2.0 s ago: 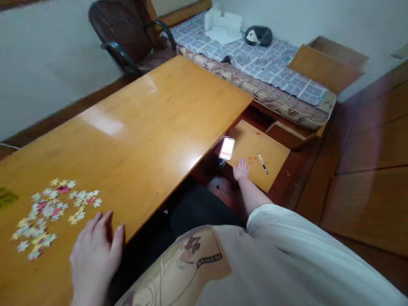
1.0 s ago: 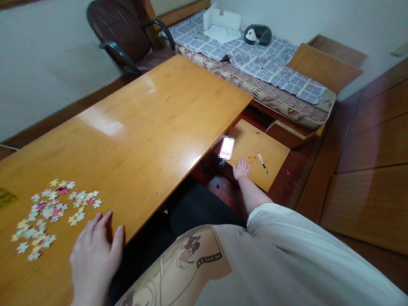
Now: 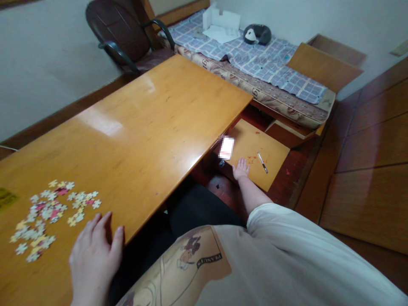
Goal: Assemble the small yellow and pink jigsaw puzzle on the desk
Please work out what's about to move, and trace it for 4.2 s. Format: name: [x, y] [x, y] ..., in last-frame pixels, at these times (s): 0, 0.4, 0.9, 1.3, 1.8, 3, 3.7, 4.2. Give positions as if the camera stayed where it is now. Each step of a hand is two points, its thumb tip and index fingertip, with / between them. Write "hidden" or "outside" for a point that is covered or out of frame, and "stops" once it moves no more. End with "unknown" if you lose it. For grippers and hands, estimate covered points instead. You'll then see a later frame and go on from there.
left hand: [119, 225]/[108, 214] [120, 225]/[109, 213] [119, 226]/[108, 214] [118, 229]/[110, 214] [118, 234]/[121, 223] [11, 234]/outside [31, 225]/[12, 217] [27, 226]/[10, 218]
right hand: [234, 165]/[241, 159] [234, 165]/[241, 159] [234, 165]/[241, 158] [234, 165]/[240, 158] [211, 188]/[210, 186] [87, 181]/[74, 156] [84, 187]/[81, 164] [84, 187]/[81, 164]

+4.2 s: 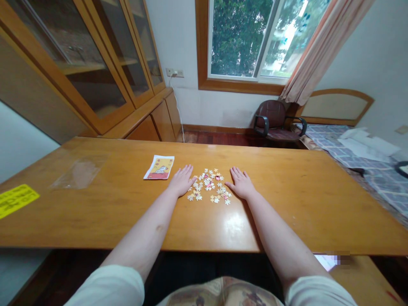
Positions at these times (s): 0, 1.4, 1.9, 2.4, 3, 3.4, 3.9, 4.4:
pink puzzle piece: hidden hidden hidden hidden hidden [207, 165] [202, 165] [198, 167]
left hand: [195, 178]/[192, 167] [203, 170]/[205, 171] [198, 168]/[199, 169] [208, 172]/[211, 165] [201, 166]/[202, 163] [210, 169]/[211, 165] [202, 166]/[203, 164] [193, 168]/[192, 166]
right hand: [225, 183]/[230, 169] [218, 168]/[215, 168] [220, 170]/[216, 172] [217, 167]/[214, 169] [219, 175]/[220, 177] [216, 169]/[217, 171] [218, 165]/[218, 167] [221, 164]/[221, 168]

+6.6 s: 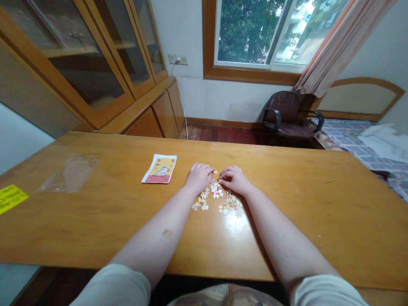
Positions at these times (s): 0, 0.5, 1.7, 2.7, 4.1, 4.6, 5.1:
pale yellow puzzle piece: [215, 172] [224, 171] [225, 170] [225, 170] hidden hidden hidden
left hand: [211, 173]/[215, 171] [212, 176]/[218, 175] [206, 172]/[211, 170] [212, 176]/[216, 173] [207, 176]/[213, 176] [201, 178]/[207, 183] [209, 178]/[211, 179]
right hand: [220, 182]/[220, 181] [221, 178]/[221, 179] [230, 185]/[228, 181] [225, 179]/[224, 182] [221, 176]/[219, 171] [225, 172]/[223, 171] [223, 173]/[221, 173]

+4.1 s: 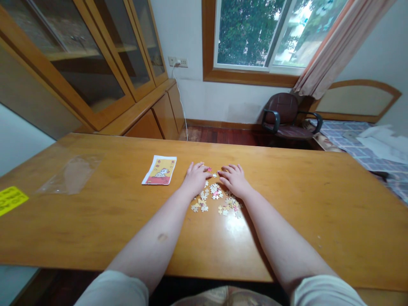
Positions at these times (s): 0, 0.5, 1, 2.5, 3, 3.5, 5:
left hand: [207, 177]/[213, 177] [200, 179]/[206, 184] [208, 179]/[210, 180] [204, 176]/[204, 176] [204, 177]/[204, 179] [210, 181]/[217, 178] [207, 181]/[215, 176]
right hand: [220, 178]/[218, 173] [225, 173]/[223, 172] [222, 174]/[220, 174] [216, 183]/[215, 183] [216, 182]/[217, 184] [223, 177]/[221, 178] [222, 176]/[221, 178]

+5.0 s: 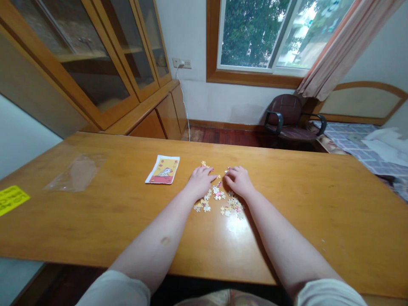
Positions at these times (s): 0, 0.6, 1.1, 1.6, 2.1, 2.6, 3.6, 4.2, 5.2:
white puzzle piece: hidden [216, 189] [218, 182] [221, 181] [221, 176] hidden hidden hidden hidden
left hand: [210, 181]/[218, 177] [203, 182]/[206, 185] [206, 178]/[215, 176] [212, 184]/[221, 180] [214, 186]/[216, 184] [212, 180]/[212, 179] [193, 186]/[201, 187] [201, 185]/[208, 186] [202, 185]/[210, 184]
right hand: [225, 177]/[224, 179] [223, 187]/[215, 188] [225, 181]/[218, 182] [228, 178]/[221, 178] [227, 177]/[221, 176] [218, 188]/[216, 185] [217, 186]/[213, 180] [215, 186]/[216, 185] [218, 189]/[211, 189]

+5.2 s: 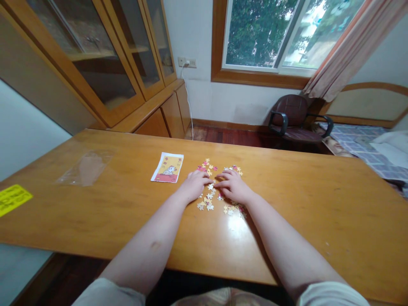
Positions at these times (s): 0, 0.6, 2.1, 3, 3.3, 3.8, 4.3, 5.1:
yellow puzzle piece: hidden hidden hidden hidden hidden [207, 199] [208, 197] [210, 187]
left hand: [206, 183]/[214, 183] [210, 184]/[213, 181] [198, 178]/[204, 179] [210, 183]/[209, 182] [208, 183]/[209, 184] [201, 192]/[208, 196] [199, 193]/[208, 195] [205, 187]/[210, 186]
right hand: [222, 188]/[215, 188] [220, 186]/[218, 181] [224, 182]/[225, 184] [215, 193]/[210, 191] [213, 196]/[214, 194] [218, 191]/[215, 192] [224, 181]/[221, 177] [218, 195]/[212, 189]

